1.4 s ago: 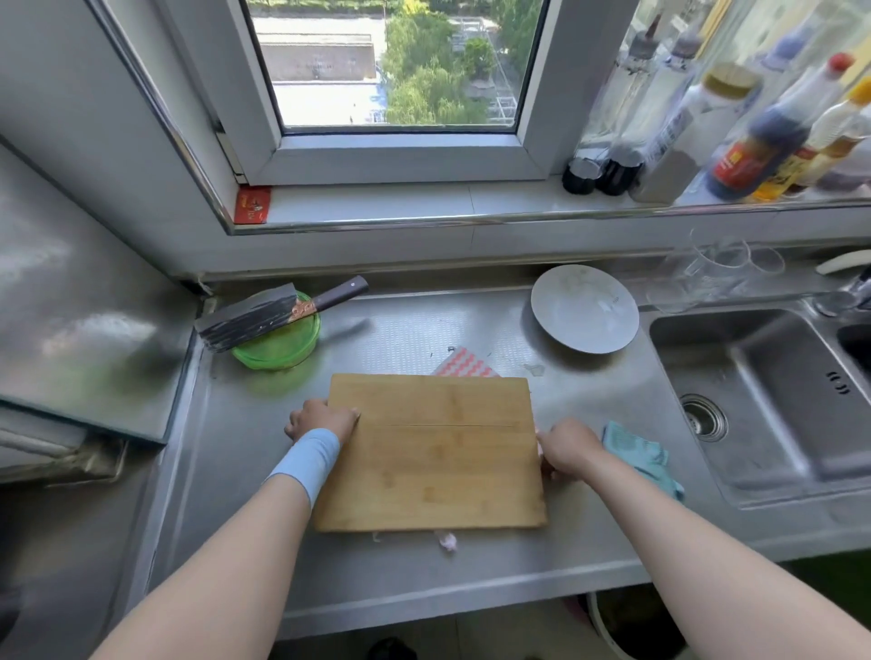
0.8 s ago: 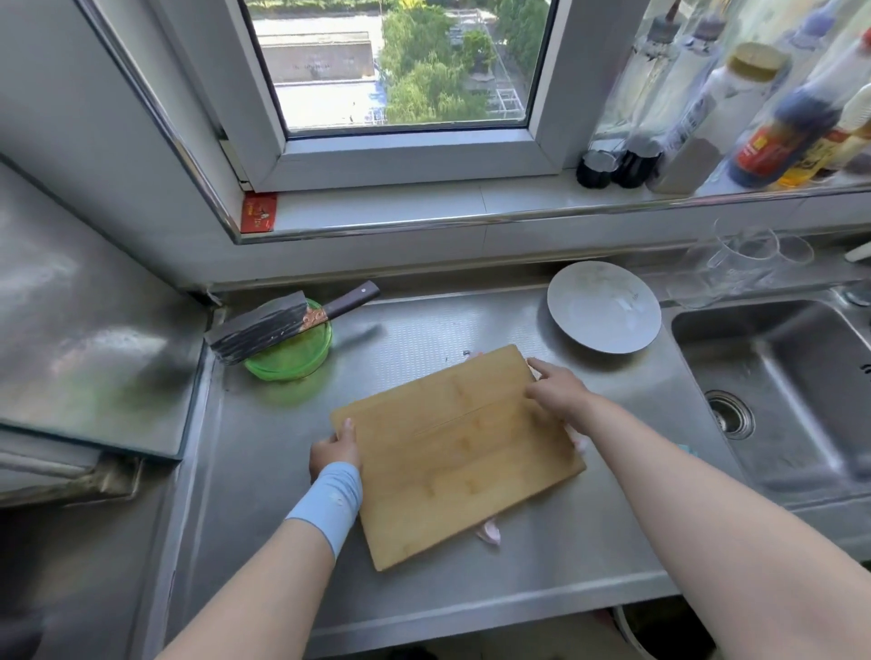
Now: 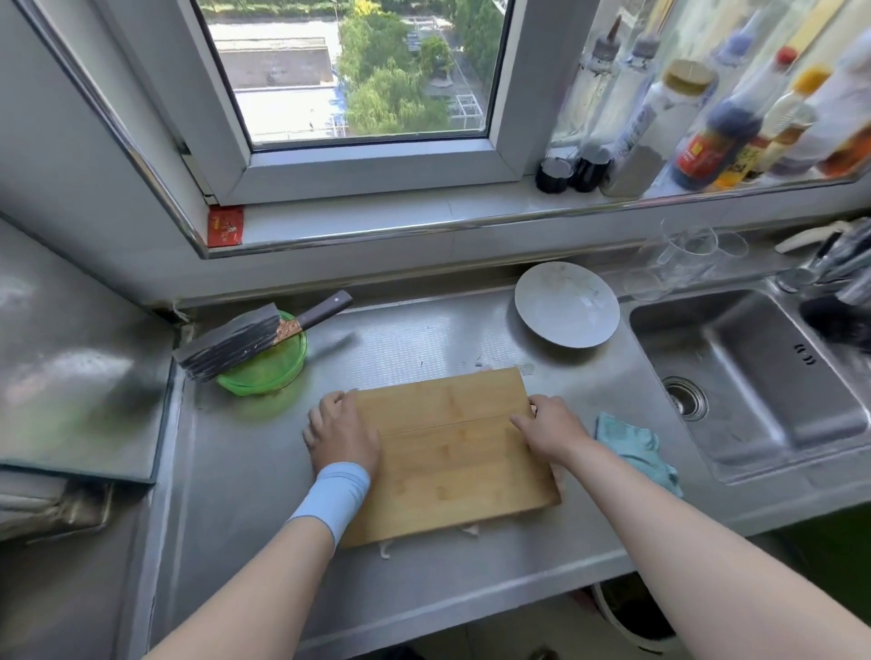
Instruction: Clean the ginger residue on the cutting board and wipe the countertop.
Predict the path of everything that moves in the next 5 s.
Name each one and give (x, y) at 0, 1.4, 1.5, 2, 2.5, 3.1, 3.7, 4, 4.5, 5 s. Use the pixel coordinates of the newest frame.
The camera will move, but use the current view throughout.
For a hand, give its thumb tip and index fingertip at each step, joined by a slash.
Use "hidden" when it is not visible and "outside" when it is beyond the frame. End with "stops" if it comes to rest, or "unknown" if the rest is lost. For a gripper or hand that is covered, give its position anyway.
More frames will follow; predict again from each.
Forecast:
teal cleaning cloth: (637, 452) (466, 338) (444, 327) (399, 397) (400, 330) (471, 329) (521, 348) (577, 386) (670, 448) (848, 582)
left hand: (373, 428)/(356, 394) (459, 325)/(450, 318) (414, 341)/(407, 340) (389, 411)/(384, 360) (377, 343)/(377, 334) (404, 403)/(393, 374) (454, 401)/(475, 371) (466, 389)/(474, 363) (631, 458)/(643, 435) (783, 531)/(766, 508)
right hand: (514, 416)/(527, 406) (481, 316)/(498, 323) (460, 300)/(485, 301) (424, 388)/(427, 378) (420, 318)/(409, 302) (465, 352)/(466, 326) (540, 374)/(513, 352) (571, 418)/(557, 386) (664, 472)/(647, 442) (854, 591)/(849, 587)

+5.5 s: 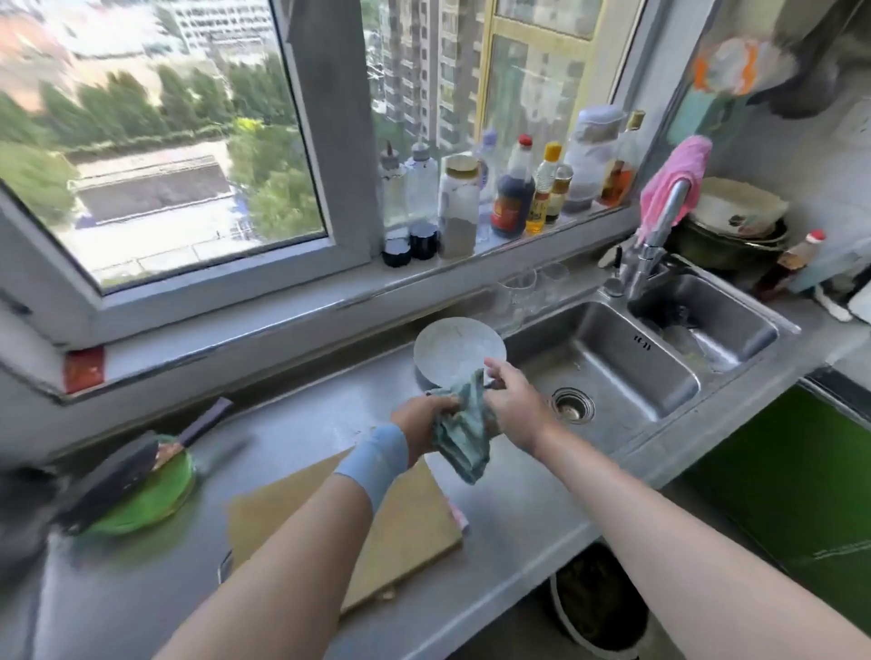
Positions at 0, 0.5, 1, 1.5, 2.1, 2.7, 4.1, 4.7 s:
teal cleaning cloth: (464, 426) (299, 385) (244, 317) (238, 325) (248, 318) stops
cleaver with dark handle: (140, 465) (140, 465) (140, 465) (140, 465) (143, 466) (220, 437) (339, 509) (339, 509)
green plastic bowl: (143, 491) (143, 491) (143, 491) (143, 491) (143, 491) (155, 475) (274, 417) (277, 412)
left hand: (459, 406)/(464, 401) (270, 422)/(270, 367) (202, 315)/(185, 319) (187, 342)/(191, 322) (57, 571)/(73, 560) (142, 507)/(129, 505) (248, 444)/(232, 422) (287, 429)/(293, 412)
right hand: (478, 394)/(485, 361) (296, 377)/(294, 354) (254, 293)/(268, 287) (256, 313)/(249, 305) (174, 449)/(163, 437) (255, 440)/(246, 436) (322, 423)/(313, 401) (369, 401)/(363, 400)

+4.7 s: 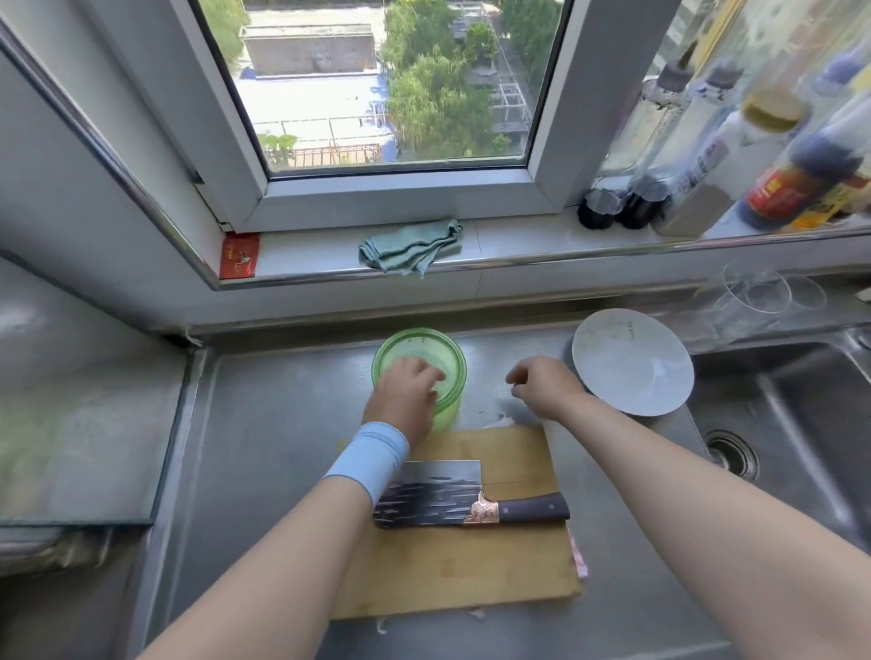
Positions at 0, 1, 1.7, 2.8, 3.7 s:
left hand: (427, 394)/(437, 377) (405, 375)/(403, 355) (355, 336)/(350, 334) (510, 385)/(507, 397) outside
right hand: (516, 389)/(508, 383) (501, 338)/(503, 347) (396, 332)/(411, 332) (530, 395)/(528, 402) outside

